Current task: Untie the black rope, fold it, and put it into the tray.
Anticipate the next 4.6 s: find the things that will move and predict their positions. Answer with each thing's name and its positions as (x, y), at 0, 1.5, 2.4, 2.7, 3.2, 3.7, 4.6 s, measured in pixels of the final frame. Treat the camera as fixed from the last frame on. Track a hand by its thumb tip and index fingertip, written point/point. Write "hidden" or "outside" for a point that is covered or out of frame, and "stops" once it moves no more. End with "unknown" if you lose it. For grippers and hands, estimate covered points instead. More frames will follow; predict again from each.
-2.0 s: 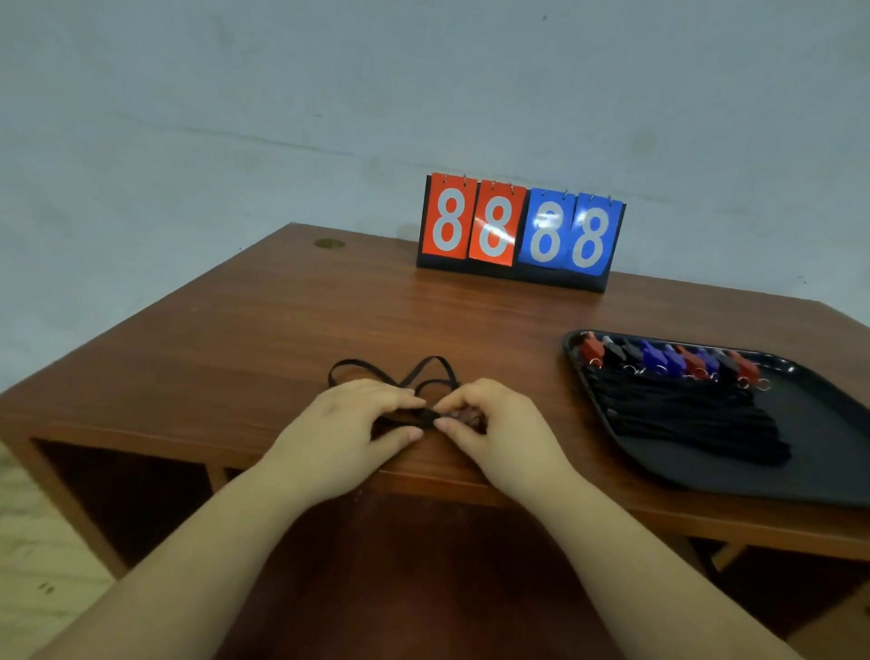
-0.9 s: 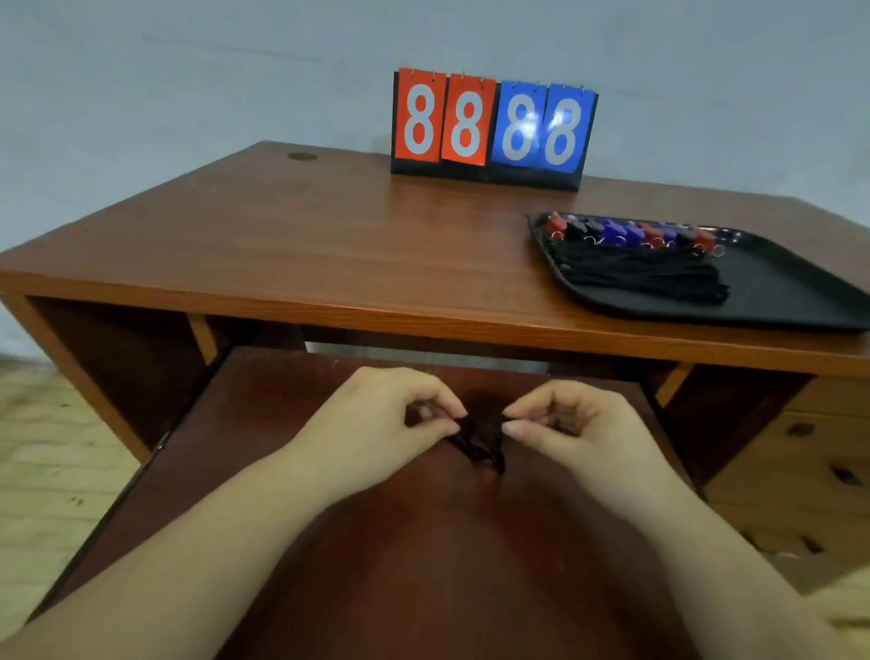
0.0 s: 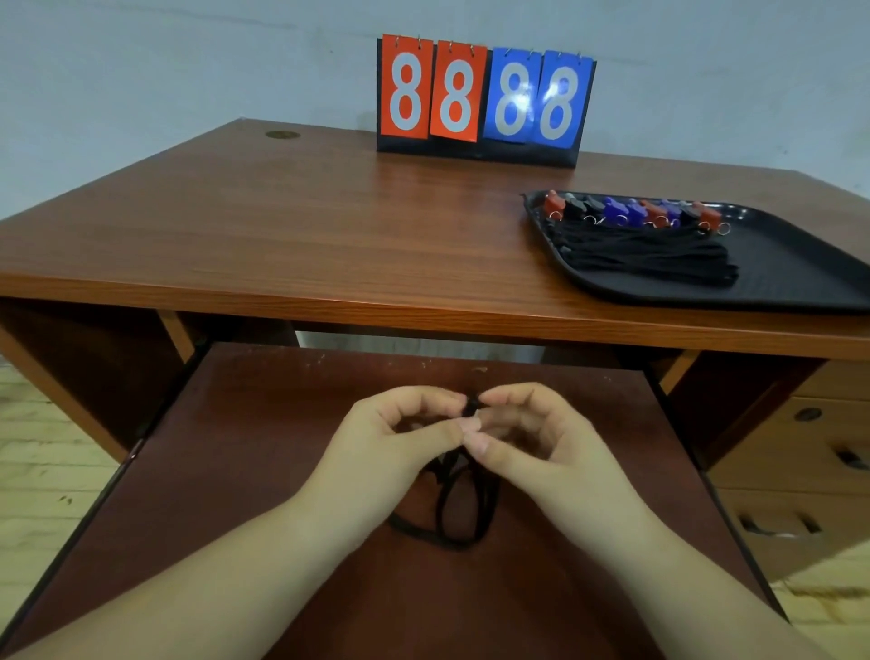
black rope: (462, 483) (484, 440) (464, 394) (469, 418) (451, 426) (456, 421) (481, 443)
left hand: (478, 428)/(478, 414) (461, 404)/(470, 415) (372, 346)/(377, 358) (433, 372)/(438, 380) (431, 379)/(439, 389) (446, 385)/(457, 396) (461, 389)/(471, 389)
right hand: (474, 444)/(476, 396) (471, 439)/(476, 432) (557, 407)/(556, 398) (502, 426)/(499, 418) (493, 424)/(492, 416) (462, 450)/(472, 377) (526, 395)/(510, 378)

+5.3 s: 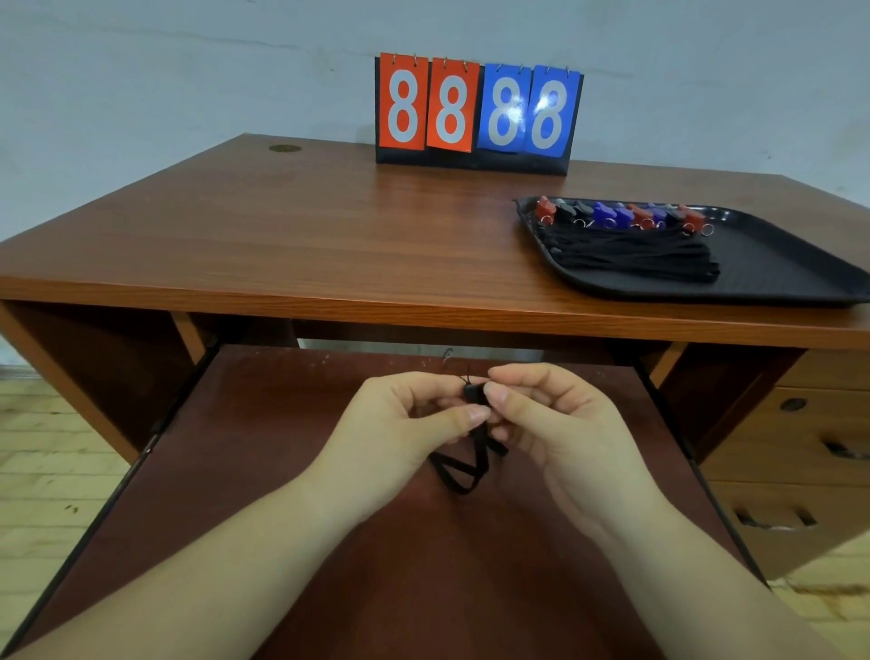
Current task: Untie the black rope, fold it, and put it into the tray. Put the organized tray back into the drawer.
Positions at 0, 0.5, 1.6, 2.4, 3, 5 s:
black rope: (474, 446) (460, 431) (619, 263) (646, 271) (642, 272) hidden
black tray with whistles and ropes: (682, 252) (682, 252) (682, 252) (682, 252) (682, 252) (523, 298)
left hand: (485, 410)/(498, 390) (467, 386)/(481, 389) (528, 248)/(536, 244) (591, 256)/(594, 246) (584, 217)/(569, 211) (275, 279)/(280, 276)
right hand: (495, 396)/(485, 377) (450, 427)/(452, 375) (710, 270)/(704, 258) (712, 274)/(722, 264) (740, 245)/(734, 248) (765, 305)/(721, 269)

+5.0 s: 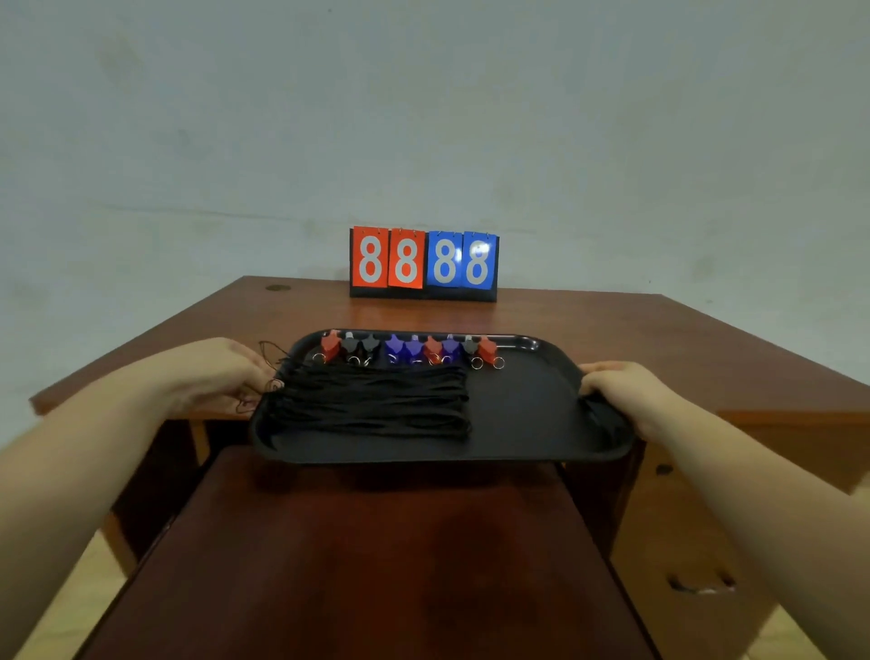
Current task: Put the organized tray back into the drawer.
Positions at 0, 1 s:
black tray with whistles and ropes: (438, 399) (398, 567)
left hand: (281, 394)/(283, 391) (223, 567)/(230, 564)
right hand: (585, 396)/(561, 375) (554, 550)/(548, 514)

